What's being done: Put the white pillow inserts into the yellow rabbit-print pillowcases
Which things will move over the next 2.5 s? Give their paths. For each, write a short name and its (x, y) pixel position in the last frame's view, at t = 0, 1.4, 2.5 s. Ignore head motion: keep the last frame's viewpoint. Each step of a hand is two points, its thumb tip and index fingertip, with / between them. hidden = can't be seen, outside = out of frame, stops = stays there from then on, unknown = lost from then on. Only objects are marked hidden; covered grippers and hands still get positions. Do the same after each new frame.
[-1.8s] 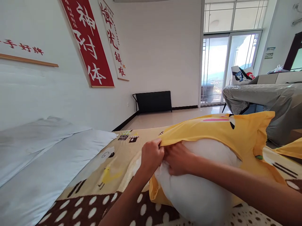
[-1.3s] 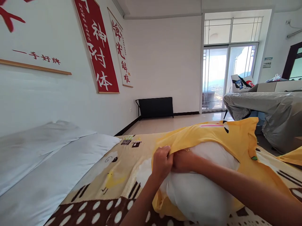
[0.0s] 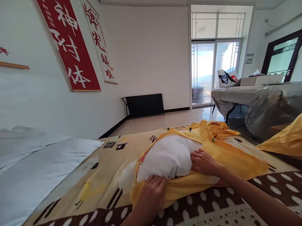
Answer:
yellow rabbit-print pillowcase: (196, 176) (188, 185) (179, 190)
white pillow insert: (168, 159) (178, 145) (169, 160)
left hand: (162, 189)/(167, 190) (158, 150)/(149, 157) (164, 170)/(155, 175)
right hand: (192, 168)/(194, 165) (208, 137)/(219, 145) (195, 161)/(202, 171)

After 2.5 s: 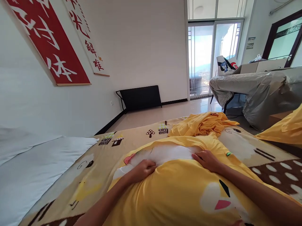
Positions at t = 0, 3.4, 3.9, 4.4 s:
yellow rabbit-print pillowcase: (177, 185) (150, 155) (162, 77) (150, 153)
white pillow insert: (165, 155) (152, 205) (173, 141) (159, 193)
left hand: (160, 167)/(151, 172) (39, 131)/(39, 137) (33, 128)/(32, 136) unknown
right hand: (193, 154)/(200, 163) (222, 75)/(222, 91) unknown

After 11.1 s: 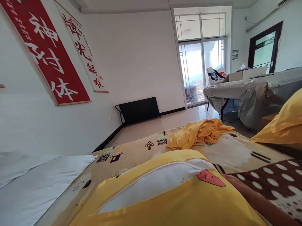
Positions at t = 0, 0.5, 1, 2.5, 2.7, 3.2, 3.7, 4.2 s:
yellow rabbit-print pillowcase: (168, 198) (168, 194) (174, 197) (150, 165) (141, 174) (139, 172) (159, 180) (164, 180)
white pillow insert: (156, 182) (157, 180) (160, 180) (158, 187) (165, 191) (165, 193) (167, 189) (171, 185)
right hand: (219, 175)/(215, 183) (225, 171)/(226, 179) (194, 156)/(189, 153) (195, 160)/(195, 160) (198, 155)/(196, 153) (195, 156)/(197, 160) (183, 170)/(183, 173) (190, 180)/(188, 180)

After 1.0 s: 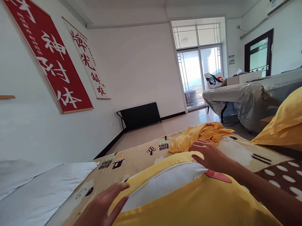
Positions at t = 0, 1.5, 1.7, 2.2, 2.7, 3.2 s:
yellow rabbit-print pillowcase: (177, 198) (153, 168) (145, 177) (143, 175) (162, 182) (167, 183)
white pillow insert: (163, 182) (161, 190) (168, 193) (168, 195) (170, 192) (174, 188)
right hand: (194, 157)/(190, 155) (197, 163)/(196, 163) (200, 157)/(197, 156) (196, 158)/(198, 162) (185, 172)/(185, 175) (193, 182)/(190, 182)

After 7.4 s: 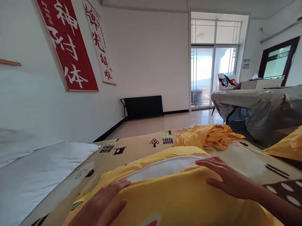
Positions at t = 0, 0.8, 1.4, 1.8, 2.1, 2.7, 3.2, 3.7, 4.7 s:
yellow rabbit-print pillowcase: (163, 191) (174, 196) (178, 206) (198, 208) (191, 216) (191, 220) (203, 223) (195, 222) (167, 171)
white pillow insert: (163, 168) (172, 168) (178, 169) (205, 141) (184, 174) (194, 167) (203, 171) (193, 171) (184, 212)
left hand: (132, 203)/(138, 184) (145, 157)/(140, 165) (154, 174)/(150, 183) (127, 155)/(115, 172) (132, 195)/(125, 209) (143, 201)/(123, 208) (143, 200)/(131, 208) (150, 196)/(150, 202) (144, 194)/(144, 190)
right hand: (207, 179)/(197, 164) (205, 152)/(211, 158) (201, 168)/(208, 177) (230, 135)/(244, 148) (219, 165)/(227, 174) (212, 157)/(222, 164) (224, 160)/(222, 155) (219, 157)/(211, 154) (223, 180)/(220, 177)

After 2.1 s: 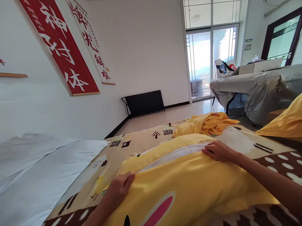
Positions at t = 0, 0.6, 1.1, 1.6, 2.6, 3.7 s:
yellow rabbit-print pillowcase: (179, 182) (179, 184) (187, 185) (182, 186) (161, 153) (155, 153)
white pillow insert: (175, 154) (183, 149) (190, 151) (183, 152) (174, 180) (174, 170)
left hand: (134, 171)/(131, 181) (143, 174)/(129, 180) (143, 173)/(135, 180) (148, 171)/(149, 176) (144, 171)/(144, 168) (146, 168)/(151, 169)
right hand: (203, 146)/(211, 152) (198, 140)/(208, 145) (208, 141)/(208, 137) (206, 140)/(200, 138) (206, 156)/(204, 155) (204, 150)/(197, 147)

